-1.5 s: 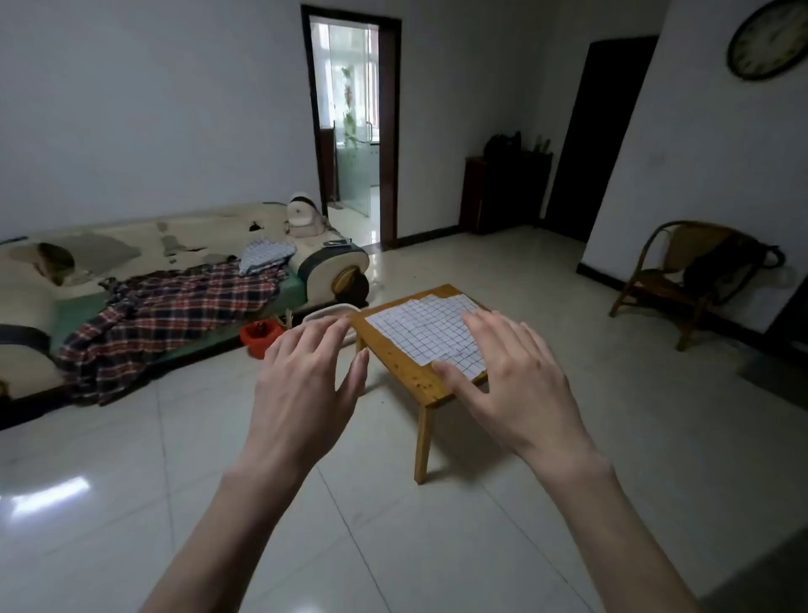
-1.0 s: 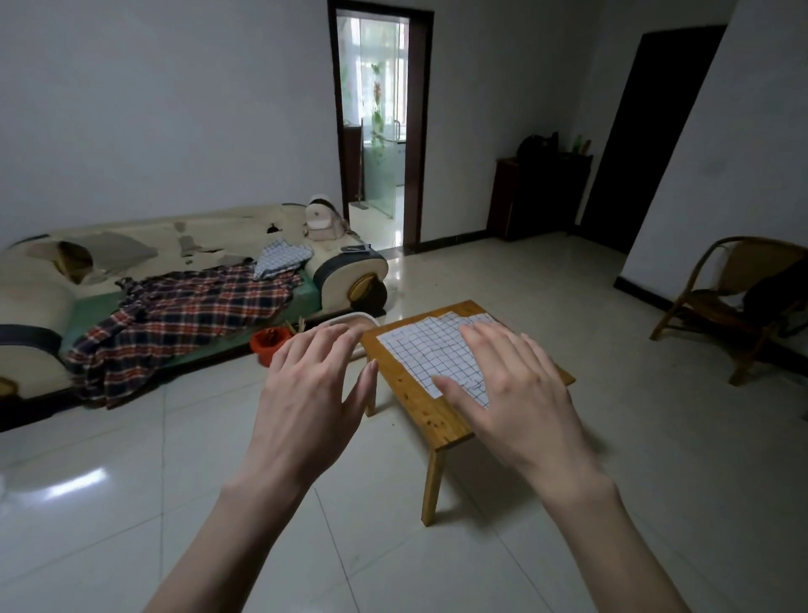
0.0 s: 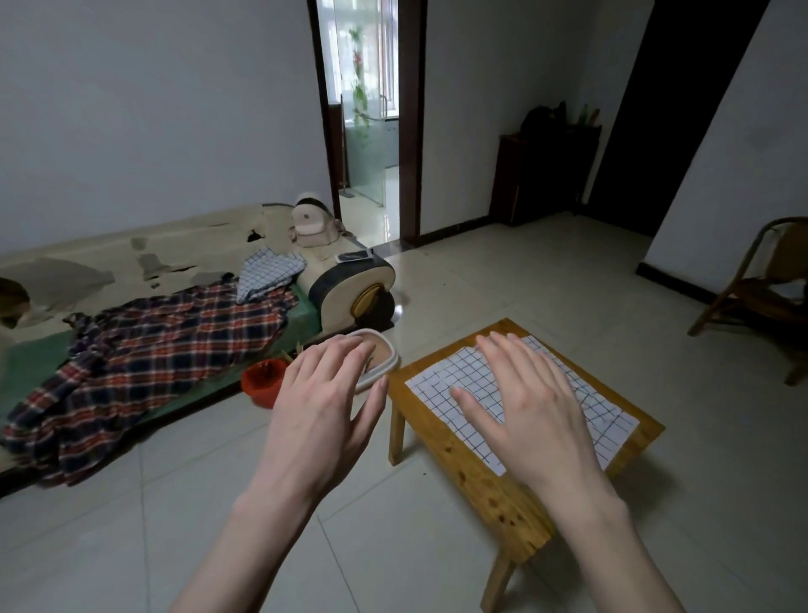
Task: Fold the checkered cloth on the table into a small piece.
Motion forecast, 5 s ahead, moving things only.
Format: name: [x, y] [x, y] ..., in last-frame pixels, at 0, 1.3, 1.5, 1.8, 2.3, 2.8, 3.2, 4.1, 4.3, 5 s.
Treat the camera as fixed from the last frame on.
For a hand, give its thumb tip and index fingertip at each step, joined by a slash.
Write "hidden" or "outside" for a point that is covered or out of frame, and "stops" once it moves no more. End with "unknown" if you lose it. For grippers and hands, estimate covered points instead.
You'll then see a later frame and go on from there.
white checkered cloth: [460, 404] [460, 404] [460, 404] [460, 404] [460, 404] [460, 404] [474, 402] [474, 414] [471, 415] [461, 420]
left hand: [382, 379]/[369, 349] [424, 251]/[424, 247] [432, 251]/[433, 248] [435, 260]/[441, 255] [441, 288]/[450, 284] [447, 347]/[453, 343] [454, 388]/[461, 380] [455, 399]/[463, 388] [462, 395]/[467, 387] [448, 403]/[461, 395]
right hand: [459, 385]/[479, 338] [457, 266]/[480, 260] [461, 269]/[483, 267] [460, 274]/[485, 275] [461, 303]/[485, 307] [460, 359]/[480, 363] [461, 388]/[479, 389] [462, 408]/[475, 411] [456, 406]/[468, 406] [473, 406]/[479, 404]

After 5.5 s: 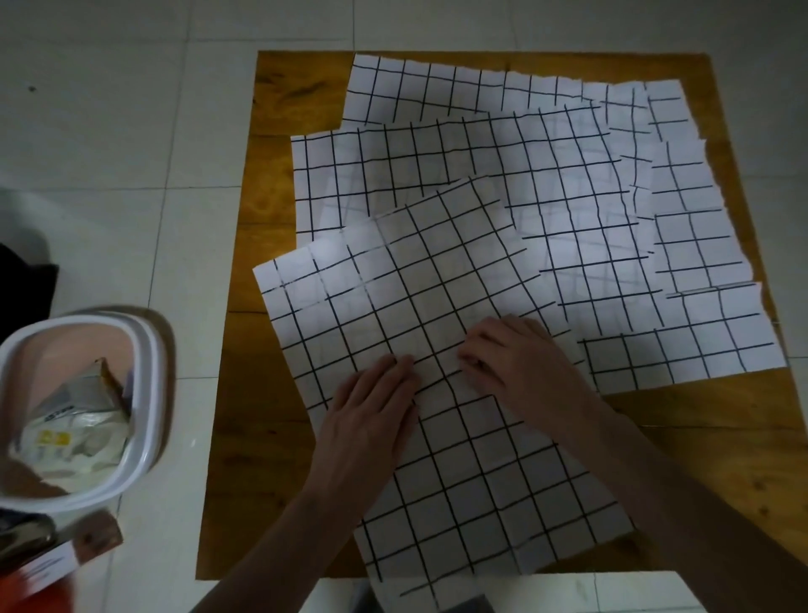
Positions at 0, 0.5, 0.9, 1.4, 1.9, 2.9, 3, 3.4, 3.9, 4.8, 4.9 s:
white checkered cloth: [441, 383] [444, 385] [437, 383] [438, 304] [440, 262] [434, 326] stops
left hand: [414, 404]/[415, 374] [417, 396]/[415, 381] [406, 388]/[408, 377] [344, 282]/[348, 268] [218, 354]/[318, 255] [430, 477]/[412, 414] [423, 471]/[399, 408] [383, 472]/[339, 406] [375, 475]/[329, 409] [449, 461]/[435, 399] [449, 461]/[435, 399]
right hand: [467, 366]/[467, 356] [463, 371]/[465, 364] [465, 369]/[470, 361] [531, 264]/[524, 256] [642, 322]/[597, 279] [418, 467]/[427, 409] [412, 463]/[424, 406] [455, 460]/[479, 399] [520, 439]/[553, 387] [528, 381]/[572, 352] [533, 378]/[567, 351]

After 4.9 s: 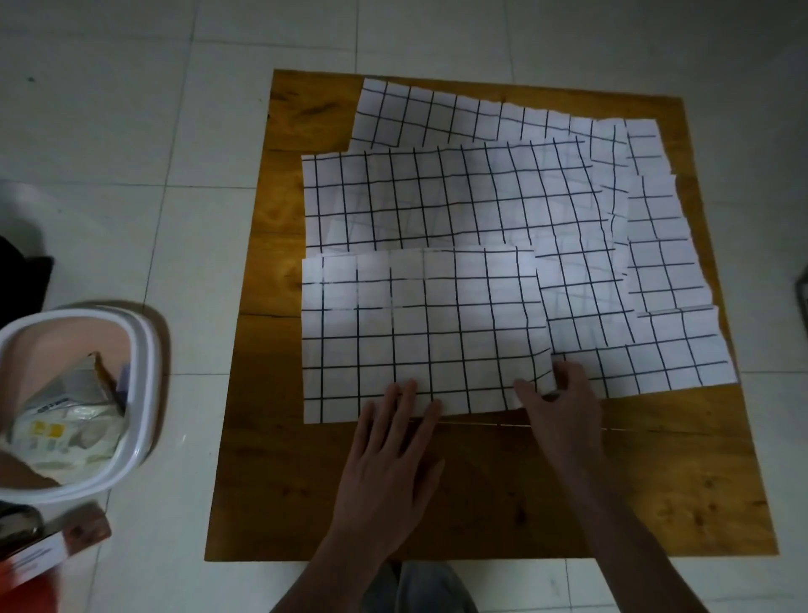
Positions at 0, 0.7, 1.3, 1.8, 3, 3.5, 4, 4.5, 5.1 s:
white checkered cloth: [425, 332] [388, 332] [363, 337] [357, 335] [400, 344] stops
left hand: [439, 456]/[429, 400] [399, 428]/[369, 369] [345, 432]/[309, 379] [328, 435]/[316, 386] [371, 454]/[358, 401] [396, 462]/[381, 409] [366, 461]/[349, 407] [369, 459]/[350, 405] [405, 454]/[389, 403]
right hand: [516, 383]/[548, 360] [431, 387]/[442, 336] [334, 411]/[336, 369] [348, 403]/[347, 361] [398, 448]/[400, 396] [389, 458]/[400, 400] [421, 456]/[430, 397] [449, 439]/[466, 386] [461, 380]/[496, 362]

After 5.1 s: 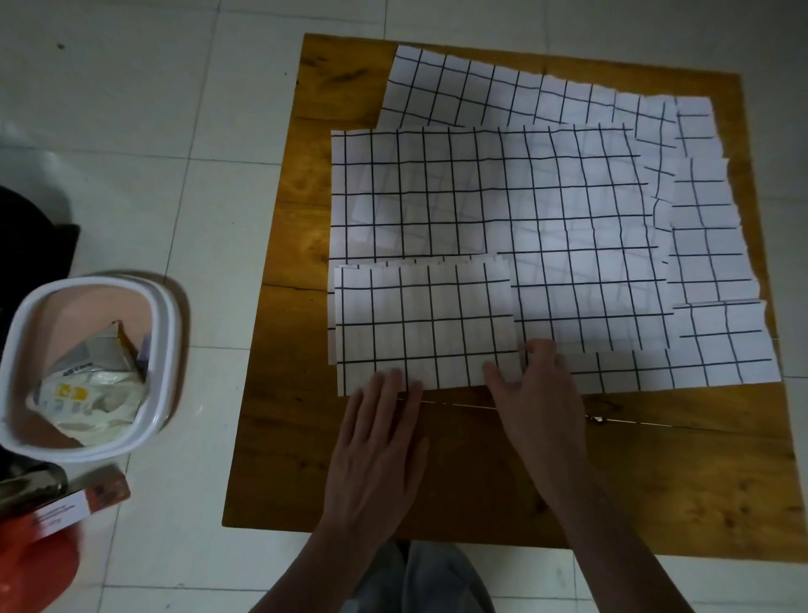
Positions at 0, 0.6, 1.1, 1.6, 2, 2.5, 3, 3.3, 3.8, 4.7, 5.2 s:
white checkered cloth: [428, 325] [433, 325] [429, 335] [413, 331] [413, 331] [413, 342] [424, 326] [420, 322] [417, 320] [415, 319] [413, 326]
left hand: [425, 434]/[410, 383] [442, 439]/[429, 388] [439, 437]/[429, 385] [391, 419]/[365, 370] [383, 429]/[380, 380] [372, 406]/[353, 362] [407, 422]/[393, 376] [410, 418]/[393, 369] [398, 414]/[389, 364] [401, 377]/[393, 359] [399, 371]/[390, 355]
right hand: [487, 363]/[523, 347] [498, 355]/[496, 360] [474, 376]/[481, 350] [393, 395]/[397, 357] [425, 388]/[420, 356] [454, 372]/[447, 335] [426, 395]/[437, 350] [410, 422]/[418, 370] [421, 411]/[428, 361] [430, 347]/[441, 308] [412, 310]/[418, 274]

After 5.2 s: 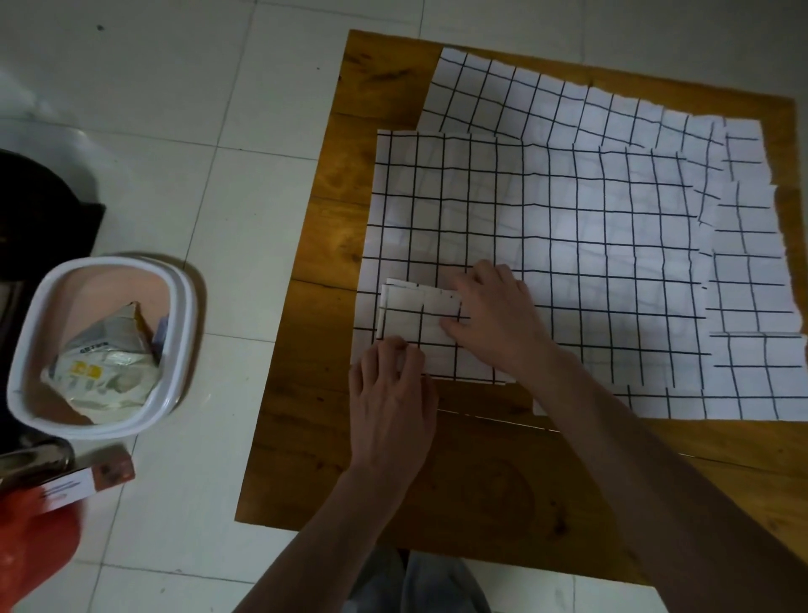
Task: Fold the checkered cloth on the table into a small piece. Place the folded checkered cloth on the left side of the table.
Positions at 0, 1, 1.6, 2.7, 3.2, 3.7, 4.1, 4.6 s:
white checkered cloth: [439, 334] [414, 387] [351, 437] [322, 449] stops
left hand: [424, 379]/[415, 361] [379, 392]/[384, 399] [283, 435]/[285, 445] [248, 446]/[260, 412] [301, 611]/[307, 394] outside/[766, 299] outside [677, 310]/[621, 270]
right hand: [441, 317]/[449, 281] [456, 383]/[452, 386] [367, 450]/[373, 458] [355, 455]/[385, 416] outside/[763, 470] unknown

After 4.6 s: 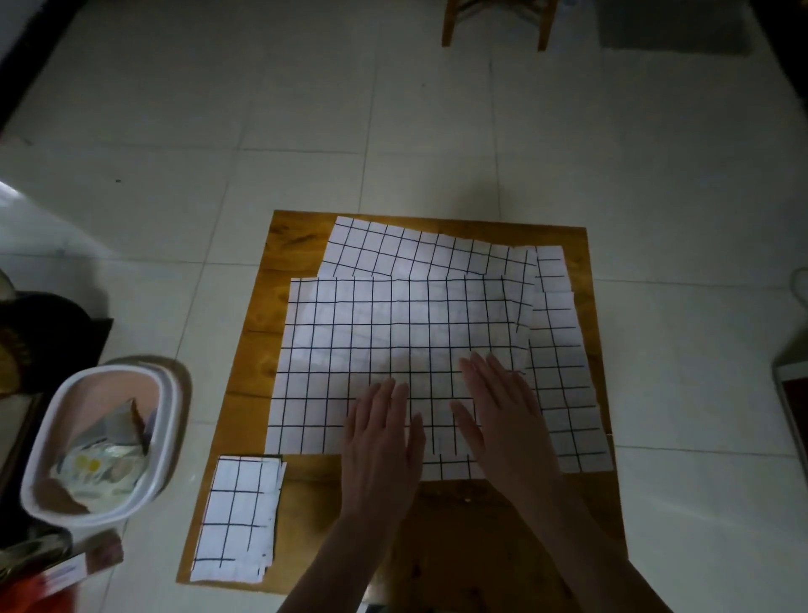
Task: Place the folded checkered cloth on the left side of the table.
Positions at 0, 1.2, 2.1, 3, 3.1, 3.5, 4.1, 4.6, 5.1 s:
white checkered cloth: [398, 361] [427, 362] [430, 386] [433, 373] [430, 357] [440, 314] [441, 371] stops
left hand: [415, 416]/[400, 388] [412, 424]/[399, 391] [393, 401]/[391, 374] [388, 351]/[389, 348] [382, 331]/[387, 319] [367, 331]/[376, 310] [348, 463]/[383, 407] [416, 467]/[411, 423] [417, 474]/[404, 428]
right hand: [455, 402]/[465, 359] [431, 414]/[439, 393] [444, 380]/[442, 358] [464, 350]/[464, 347] [466, 332]/[464, 327] [502, 335]/[487, 306] [478, 437]/[470, 407] [419, 455]/[429, 416] [412, 471]/[427, 425]

